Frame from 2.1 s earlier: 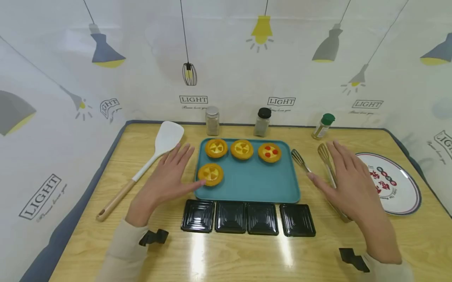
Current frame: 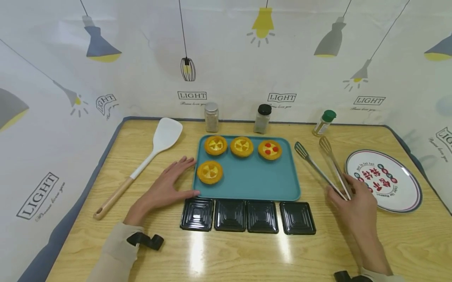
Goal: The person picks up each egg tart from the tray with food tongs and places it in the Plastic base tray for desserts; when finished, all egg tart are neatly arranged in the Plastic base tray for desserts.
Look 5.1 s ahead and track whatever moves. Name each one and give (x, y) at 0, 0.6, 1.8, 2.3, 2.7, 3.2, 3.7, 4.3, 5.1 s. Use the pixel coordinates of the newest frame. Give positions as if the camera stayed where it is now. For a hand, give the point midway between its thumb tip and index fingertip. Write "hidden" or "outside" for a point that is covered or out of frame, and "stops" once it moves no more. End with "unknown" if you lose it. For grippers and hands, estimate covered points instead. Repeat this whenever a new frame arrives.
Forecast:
metal food tongs: (327, 171) (308, 164) (302, 163) (302, 163) (302, 162) (285, 168) (235, 212) (237, 207) (276, 149)
egg tart with red berries: (270, 150) (270, 150) (270, 150) (269, 150) (270, 149) (243, 152) (194, 212) stops
right hand: (331, 179) (315, 171) (307, 170) (307, 169) (308, 169) (294, 176) (250, 211) (252, 207) (284, 158)

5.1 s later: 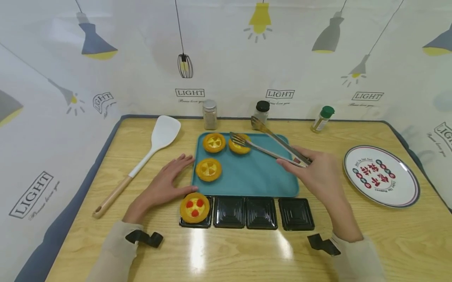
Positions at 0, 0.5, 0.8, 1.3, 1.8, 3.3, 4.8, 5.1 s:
metal food tongs: (274, 146) (268, 151) (268, 151) (267, 152) (268, 153) (275, 215) (240, 174) (240, 174)
egg tart with orange fruit pieces: (239, 143) (239, 143) (239, 143) (239, 143) (239, 143) (229, 211) stops
right hand: (282, 154) (278, 158) (277, 159) (275, 160) (278, 160) (290, 216) (250, 177) (251, 177)

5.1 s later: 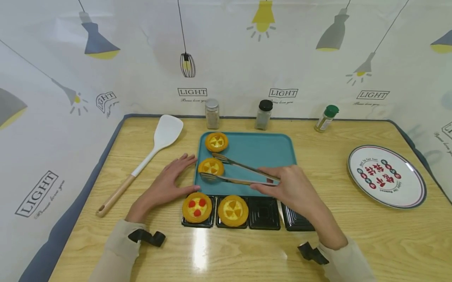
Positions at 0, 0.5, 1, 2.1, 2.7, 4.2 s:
metal food tongs: (242, 174) (246, 172) (281, 173) (312, 220) (312, 206) (243, 150)
egg tart with orange fruit pieces: (211, 168) (212, 165) (238, 163) (264, 209) stops
right hand: (254, 177) (257, 175) (296, 181) (327, 227) (323, 211) (252, 158)

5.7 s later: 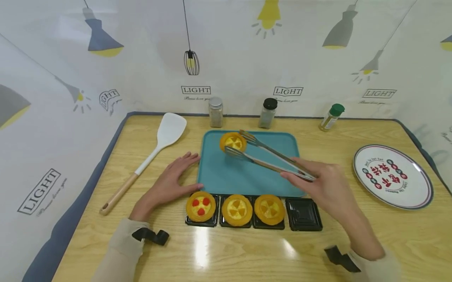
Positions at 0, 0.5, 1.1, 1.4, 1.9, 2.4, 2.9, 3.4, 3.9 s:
metal food tongs: (273, 158) (359, 213) (371, 232) (372, 232) (361, 176) (346, 165) (343, 167) (340, 170) (338, 170)
egg tart with yellow fruit pieces: (233, 143) (298, 190) (304, 210) stops
right hand: (284, 168) (374, 217) (384, 234) (385, 233) (371, 187) (352, 174) (349, 175) (347, 184) (344, 186)

